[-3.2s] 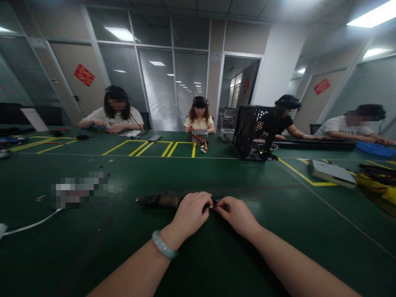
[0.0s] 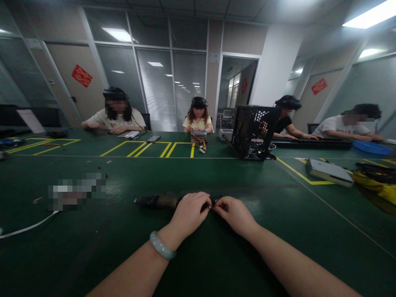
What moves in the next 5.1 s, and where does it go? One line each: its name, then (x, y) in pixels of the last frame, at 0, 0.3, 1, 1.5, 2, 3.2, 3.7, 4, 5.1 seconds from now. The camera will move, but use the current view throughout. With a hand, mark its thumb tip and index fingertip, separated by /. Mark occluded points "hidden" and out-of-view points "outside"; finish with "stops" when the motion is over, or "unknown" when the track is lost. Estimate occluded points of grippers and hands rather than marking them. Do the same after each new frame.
right hand: (216, 208)/(215, 210) (216, 208)/(215, 210) (216, 208)/(215, 210) (216, 209)/(216, 210) (216, 209)/(215, 210) (216, 208)/(215, 210) (216, 208)/(215, 209) (216, 208)/(215, 210) (216, 205)/(213, 201)

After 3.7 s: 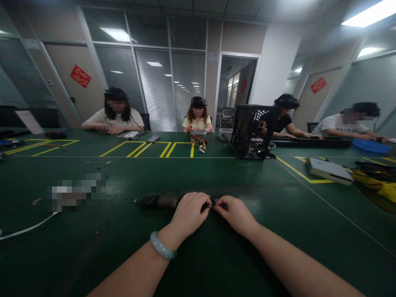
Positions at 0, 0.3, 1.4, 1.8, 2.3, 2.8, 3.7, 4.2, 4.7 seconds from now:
right hand: (217, 207)/(216, 209) (216, 208)/(216, 209) (216, 205)/(213, 201) (213, 204)/(210, 198) (215, 203)/(213, 207) (213, 209)/(212, 201) (212, 208)/(213, 206) stops

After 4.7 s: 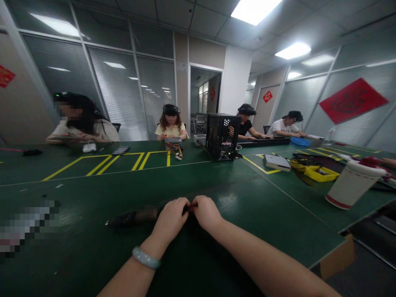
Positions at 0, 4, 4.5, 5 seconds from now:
black corded electric screwdriver: (157, 214) hidden (197, 207) (155, 205)
left hand: (186, 212)/(190, 209) (190, 212)/(190, 194) (195, 210)/(196, 196) (182, 198)/(180, 191)

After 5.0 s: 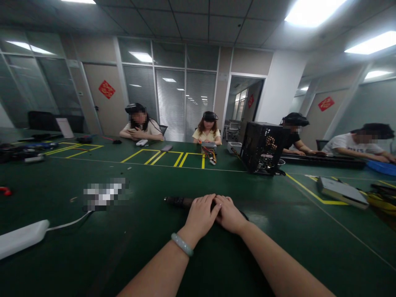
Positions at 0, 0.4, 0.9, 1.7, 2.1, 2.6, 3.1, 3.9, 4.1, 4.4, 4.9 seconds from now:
black corded electric screwdriver: (195, 203) (194, 205) (194, 205) (202, 206) stops
left hand: (220, 204)/(218, 196) (223, 218)/(219, 200) (221, 219)/(220, 206) (225, 220)/(228, 207) (228, 215)/(229, 210) (227, 214)/(228, 212) (228, 215)/(228, 211) (226, 214)/(227, 212) (227, 214)/(228, 212) (228, 216)/(229, 212) (229, 215)/(229, 215)
right hand: (214, 214)/(208, 199) (267, 272)/(264, 242) (282, 206)/(275, 204) (248, 214)/(247, 213) (242, 213)/(239, 214) (239, 217)/(237, 218) (237, 216)/(237, 215) (238, 218)/(239, 217) (237, 216)/(240, 216) (236, 215)/(240, 218) (234, 218)/(234, 215)

